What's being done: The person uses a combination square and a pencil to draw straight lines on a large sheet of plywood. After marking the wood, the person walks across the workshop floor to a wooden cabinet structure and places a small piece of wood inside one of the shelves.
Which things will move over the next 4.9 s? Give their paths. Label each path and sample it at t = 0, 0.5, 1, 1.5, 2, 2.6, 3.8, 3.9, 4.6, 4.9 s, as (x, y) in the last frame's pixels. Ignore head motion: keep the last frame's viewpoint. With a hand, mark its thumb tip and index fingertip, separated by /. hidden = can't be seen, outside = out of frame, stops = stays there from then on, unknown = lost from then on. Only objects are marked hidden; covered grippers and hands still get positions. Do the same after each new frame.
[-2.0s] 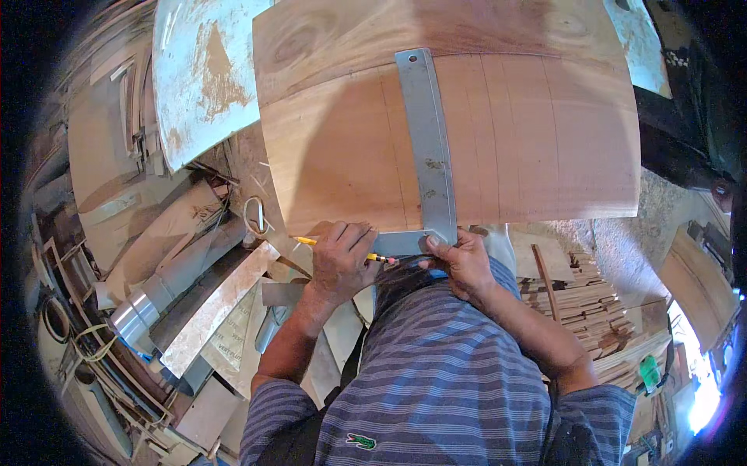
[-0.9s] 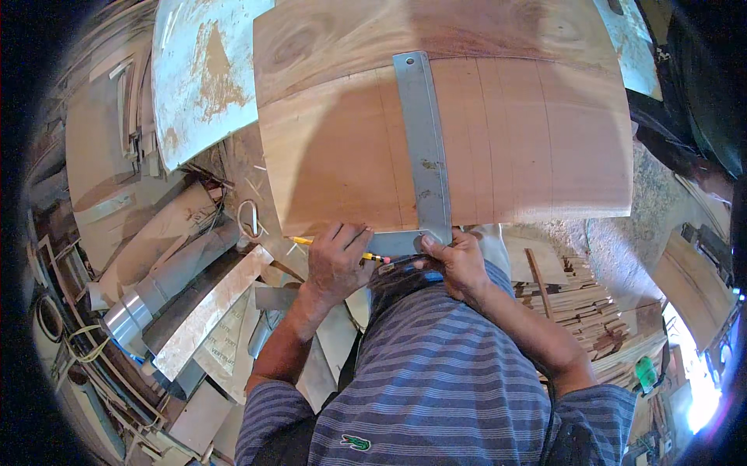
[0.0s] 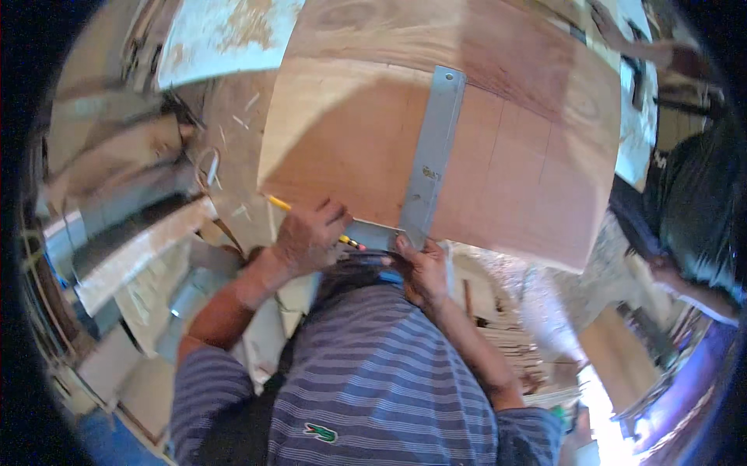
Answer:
L-shaped metal square: (426, 175) (427, 174) (427, 174) (428, 170) (425, 165) (425, 137) (246, 148) (246, 146) (275, 131) (280, 129)
yellow pencil: (314, 221) (318, 220) (318, 221) (316, 220) (319, 214) (316, 268) (245, 209) (245, 207) (255, 192) (262, 185)
left hand: (341, 242)/(346, 220) (351, 247)/(348, 215) (347, 244)/(347, 216) (345, 240)/(345, 222) (352, 233)/(347, 215) (362, 285)/(330, 220) (245, 178)/(256, 174) (245, 177)/(256, 173) (267, 173)/(270, 182) (274, 171)/(276, 179)
right hand: (401, 239)/(400, 232) (405, 235)/(403, 233) (405, 233)/(402, 235) (404, 235)/(401, 232) (401, 224)/(396, 220) (400, 232)/(400, 221) (304, 215)/(299, 198) (304, 214)/(299, 197) (324, 221)/(314, 198) (322, 219)/(314, 197)

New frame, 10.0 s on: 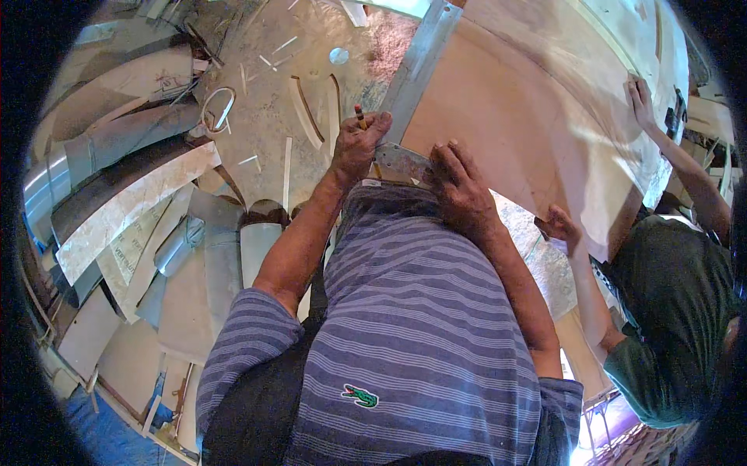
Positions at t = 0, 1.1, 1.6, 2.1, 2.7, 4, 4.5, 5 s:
L-shaped metal square: (412, 82) (412, 80) (412, 80) (412, 79) (411, 80) (413, 82) (400, 79) (397, 72)
yellow pencil: (366, 135) (365, 133) (366, 137) (363, 135) (364, 136) (365, 132) (353, 127) (348, 127)
left hand: (388, 115)/(387, 136) (388, 117)/(378, 137) (388, 117)/(376, 140) (384, 117)/(375, 141) (386, 117)/(376, 142) (388, 118)/(382, 138) (377, 119)/(375, 133) (363, 106)/(367, 122)
right hand: (437, 187)/(433, 160) (437, 189)/(433, 162) (439, 189)/(433, 163) (437, 189)/(432, 165) (438, 188)/(432, 160) (484, 38)/(464, 16) (530, 106)/(549, 78) (595, 157)/(616, 161)

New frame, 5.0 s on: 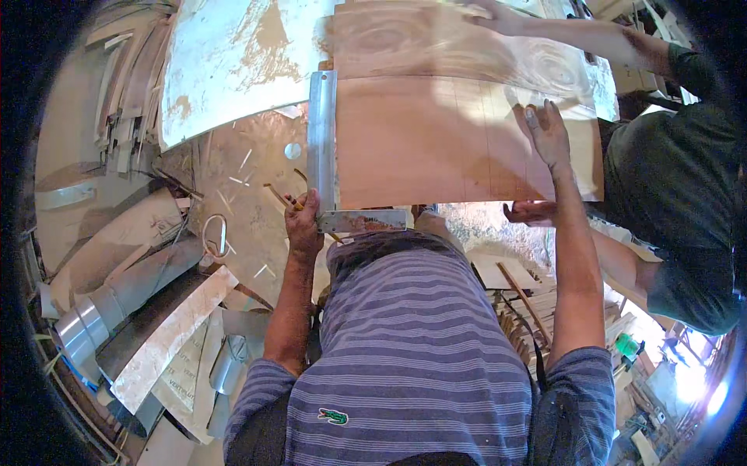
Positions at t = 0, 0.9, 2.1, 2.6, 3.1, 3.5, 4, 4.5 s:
yellow pencil: (308, 214) (312, 221) (316, 213) stops
left hand: (311, 193)/(321, 203) (313, 200)/(325, 207) (321, 192)/(331, 207) stops
right hand: (525, 114)/(549, 103) (533, 94)/(553, 80) (422, 241)/(414, 183) (412, 224)/(397, 193) stops

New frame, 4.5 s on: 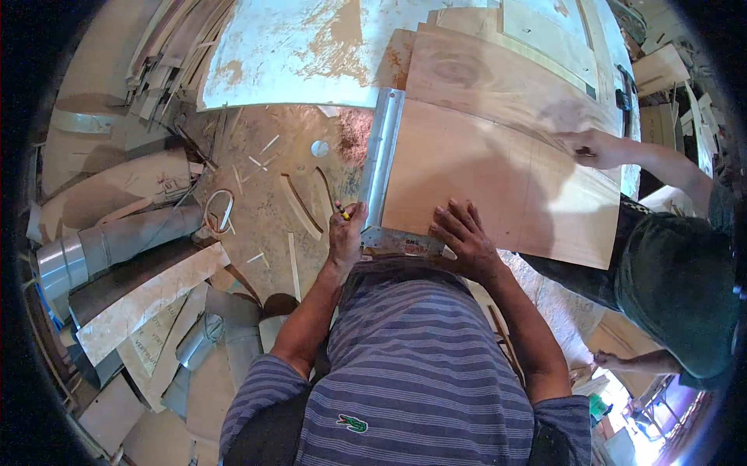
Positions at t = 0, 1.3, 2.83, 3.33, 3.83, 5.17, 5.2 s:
L-shaped metal square: (378, 169) (379, 171) (377, 171) (368, 166) (366, 166) (454, 165) (453, 165)
yellow pencil: (350, 223) (349, 225) (347, 225) (334, 221) (334, 215) (403, 202) (402, 202)
left hand: (362, 204)/(366, 220) (364, 207)/(363, 229) (365, 211)/(364, 220) (354, 222)/(354, 209) (352, 208)/(354, 215) (427, 193)/(423, 211) (427, 193)/(423, 211)
right hand: (438, 258)/(434, 226) (439, 260)/(435, 229) (437, 257)/(436, 229) (434, 260)/(436, 221) (571, 226)/(592, 216) (453, 264)/(462, 231) (453, 264)/(462, 230)

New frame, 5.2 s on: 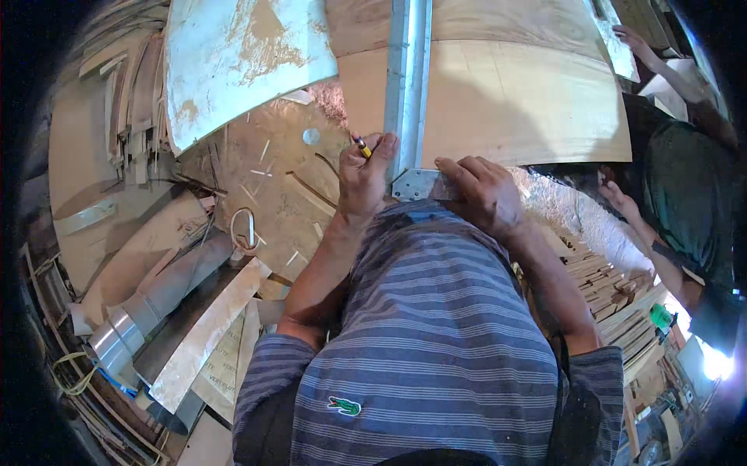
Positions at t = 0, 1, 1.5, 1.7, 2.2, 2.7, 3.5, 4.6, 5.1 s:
L-shaped metal square: (406, 99) (444, 124) (443, 124) (442, 118) (441, 119) (439, 119) (440, 120) (437, 89) (440, 120)
yellow pencil: (369, 156) (414, 181) (424, 195) (428, 193) (405, 193) (424, 94) (420, 34) (493, 121) (454, 16)
left hand: (390, 137)/(394, 157) (438, 186)/(431, 195) (449, 184)/(446, 190) (446, 177)/(445, 187) (416, 174)/(427, 189) (440, 91)/(433, 85) (435, 31)/(423, 40) (503, 125)/(476, 120) (470, 23)/(441, 18)
right hand: (449, 200)/(443, 162) (480, 210)/(478, 189) (490, 196)/(489, 173) (489, 193)/(487, 167) (489, 191)/(483, 162) (486, 192)/(481, 163) stops

